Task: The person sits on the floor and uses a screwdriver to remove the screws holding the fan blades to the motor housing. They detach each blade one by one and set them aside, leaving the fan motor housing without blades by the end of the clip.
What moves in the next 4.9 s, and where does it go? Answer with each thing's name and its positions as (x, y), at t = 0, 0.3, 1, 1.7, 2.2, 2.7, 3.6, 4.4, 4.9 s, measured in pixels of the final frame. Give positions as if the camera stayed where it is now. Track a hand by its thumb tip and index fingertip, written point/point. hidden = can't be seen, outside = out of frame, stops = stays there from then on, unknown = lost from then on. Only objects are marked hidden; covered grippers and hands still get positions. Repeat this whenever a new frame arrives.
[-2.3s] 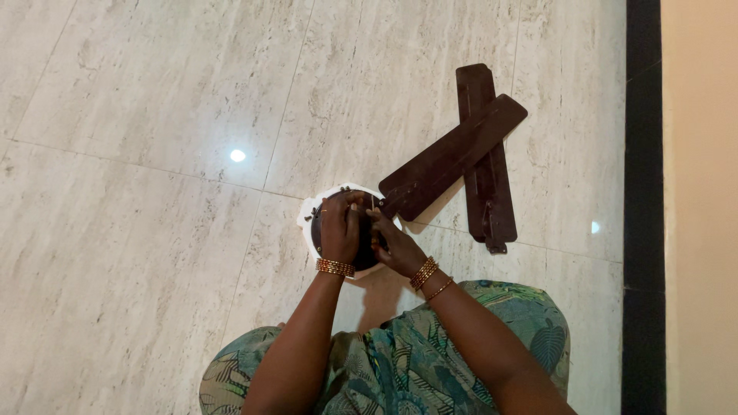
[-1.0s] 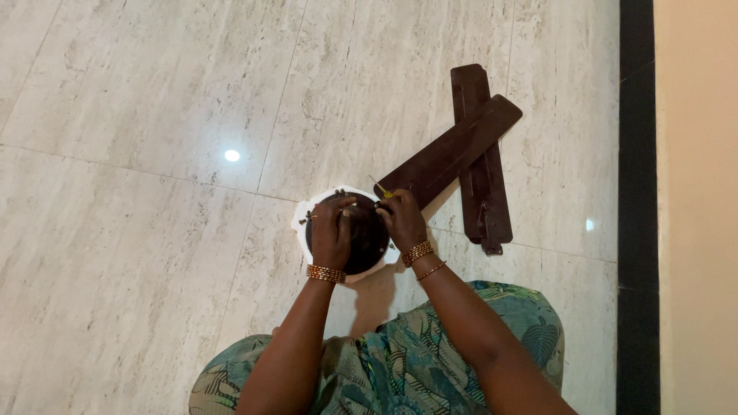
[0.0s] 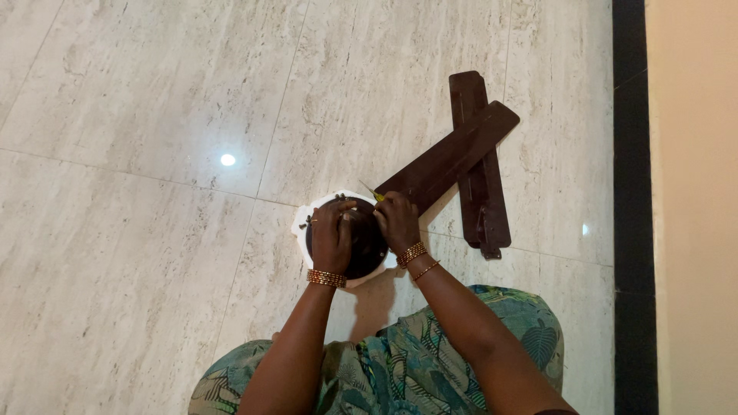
yellow-handled screwdriver: (376, 195) (377, 195) (379, 192) (376, 193) (377, 191) (401, 196) (278, 253) (295, 250) (296, 251)
dark brown fan blade: (445, 161) (445, 161) (445, 161) (445, 161) (445, 161) (445, 161) (445, 161) (445, 161) (462, 148)
left hand: (346, 216)/(352, 205) (346, 216)/(352, 204) (346, 215)/(353, 203) (345, 215)/(350, 202) (343, 215)/(350, 202) (343, 215)/(348, 203) (257, 232)/(275, 224) (280, 215)/(290, 213) (282, 214)/(293, 213)
right hand: (374, 213)/(379, 206) (375, 214)/(380, 207) (375, 216)/(380, 205) (378, 212)/(376, 204) (378, 216)/(379, 202) (396, 206)/(397, 203) (409, 222)/(406, 220) (433, 212)/(434, 209) (450, 194)/(454, 179)

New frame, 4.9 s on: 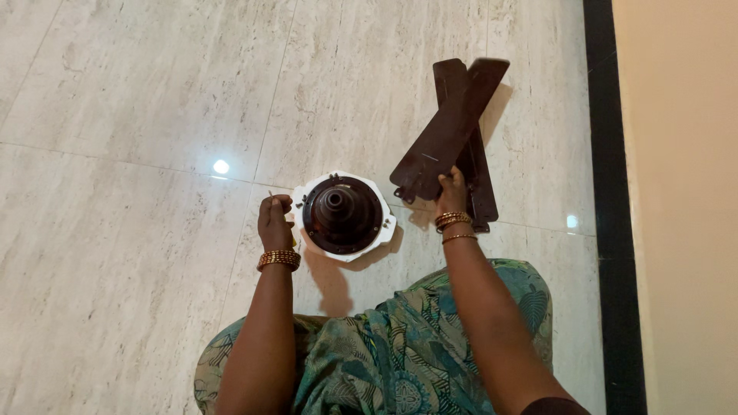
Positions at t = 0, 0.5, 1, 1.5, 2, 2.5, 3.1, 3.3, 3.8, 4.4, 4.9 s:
yellow-handled screwdriver: (291, 236) (292, 237) (297, 243) (301, 248) (305, 253) (308, 255) hidden hidden hidden hidden hidden
dark brown fan blade: (451, 129) (466, 140) stops
left hand: (276, 201)/(287, 199) (277, 198)/(288, 198) (275, 204)/(286, 203) (284, 209)/(291, 216) (308, 212)/(305, 209) (305, 211)/(310, 216) (292, 208)/(296, 220) (305, 216)/(300, 205) (307, 218)/(300, 212) (286, 214)/(290, 207) (290, 218)/(291, 207)
right hand: (441, 176)/(445, 161) (495, 180)/(489, 169) (488, 191)/(491, 187) (477, 189)/(486, 180) (390, 236)/(390, 223) (399, 223)/(394, 213) (410, 202)/(404, 196) (407, 202)/(401, 198) (405, 202)/(399, 199) (401, 203)/(399, 192) (399, 206)/(395, 197)

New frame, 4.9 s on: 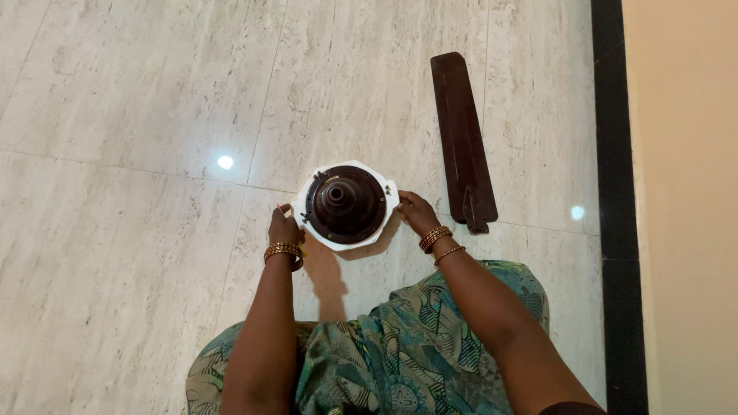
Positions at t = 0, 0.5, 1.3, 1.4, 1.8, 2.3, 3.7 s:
yellow-handled screwdriver: hidden (298, 236) (305, 239) (306, 238) (313, 233) stops
left hand: (289, 219)/(290, 207) (285, 210)/(286, 198) (292, 210)/(293, 197) (294, 209)/(295, 195) stops
right hand: (398, 204)/(394, 194) (398, 206)/(392, 191) (394, 208)/(389, 187) (390, 210)/(384, 190) (349, 170)/(344, 157) (316, 170)/(310, 169) (328, 202)/(330, 160)

